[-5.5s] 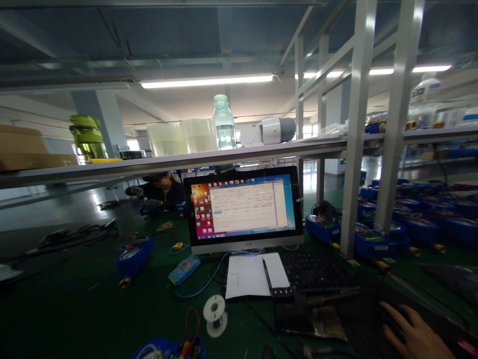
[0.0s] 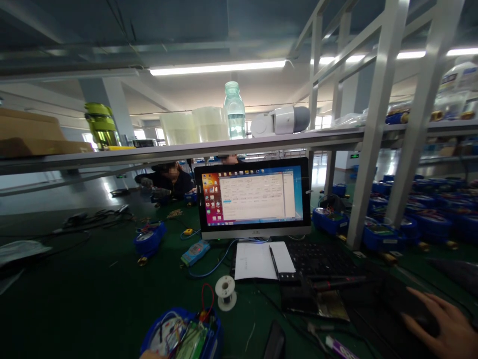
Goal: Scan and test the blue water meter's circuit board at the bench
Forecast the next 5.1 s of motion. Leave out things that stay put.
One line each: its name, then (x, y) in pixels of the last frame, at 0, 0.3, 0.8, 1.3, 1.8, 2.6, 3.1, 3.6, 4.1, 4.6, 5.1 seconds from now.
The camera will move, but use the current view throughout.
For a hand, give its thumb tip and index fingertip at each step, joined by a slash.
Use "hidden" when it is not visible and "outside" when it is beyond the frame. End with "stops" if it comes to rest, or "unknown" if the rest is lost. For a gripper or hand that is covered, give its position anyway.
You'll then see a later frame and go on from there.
purple lighter: (342, 349) (342, 349) (347, 358) outside outside outside outside stops
open blue water meter with circuit board: (183, 338) (183, 338) (183, 338) (183, 338) (183, 338) (183, 338) (183, 338) (183, 357) stops
test cable with yellow and green clips: hidden outside outside outside outside outside outside (239, 346) outside stops
right hand: (409, 312)/(408, 287) (427, 353)/(420, 318) outside/(348, 352) outside outside outside unknown

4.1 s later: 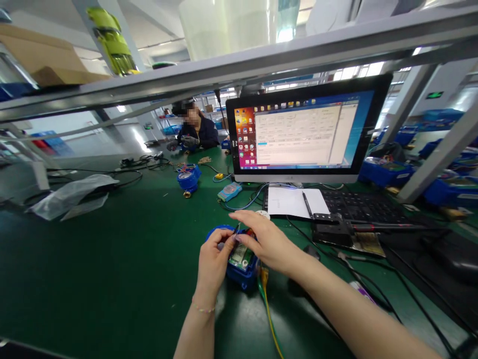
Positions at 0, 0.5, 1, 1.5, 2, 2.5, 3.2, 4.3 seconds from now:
purple lighter: (361, 291) (361, 291) (361, 291) (361, 291) (363, 279) (256, 235) (244, 238) (244, 237)
left hand: (235, 236)/(235, 237) (228, 239)/(231, 242) (230, 239)/(233, 242) (241, 236)/(240, 236) (244, 231)/(244, 233) (238, 234)/(240, 236) (238, 235)/(240, 236) (237, 234)/(233, 231)
right hand: (242, 237)/(230, 225) (234, 224)/(234, 223) (236, 230)/(237, 222) (382, 283)/(381, 289) (363, 287)/(358, 286) (260, 214)/(267, 241) (249, 226)/(256, 243) (250, 226)/(257, 241)

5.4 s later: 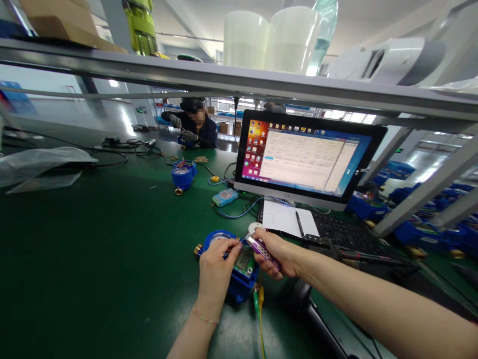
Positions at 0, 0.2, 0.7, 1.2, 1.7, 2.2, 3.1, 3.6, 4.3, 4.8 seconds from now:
purple lighter: (263, 252) (263, 252) (263, 252) (264, 253) (264, 253) (265, 254) (264, 256) (264, 255) (263, 253) (276, 225)
right hand: (254, 237)/(260, 256) (255, 238)/(261, 255) (255, 238)/(261, 255) (256, 237)/(261, 255) (256, 236)/(262, 255) (257, 237)/(263, 255) (252, 237)/(260, 260) (253, 238)/(261, 259) (255, 239)/(260, 257) (259, 222)/(270, 245)

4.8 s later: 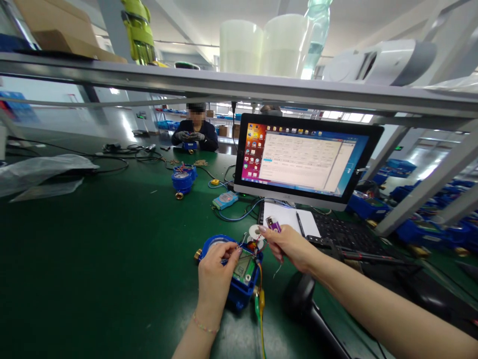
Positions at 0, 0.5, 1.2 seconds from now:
purple lighter: (275, 227) (258, 225) (260, 224)
right hand: (258, 225)/(270, 247) (244, 241)/(244, 238) (247, 230)/(249, 230)

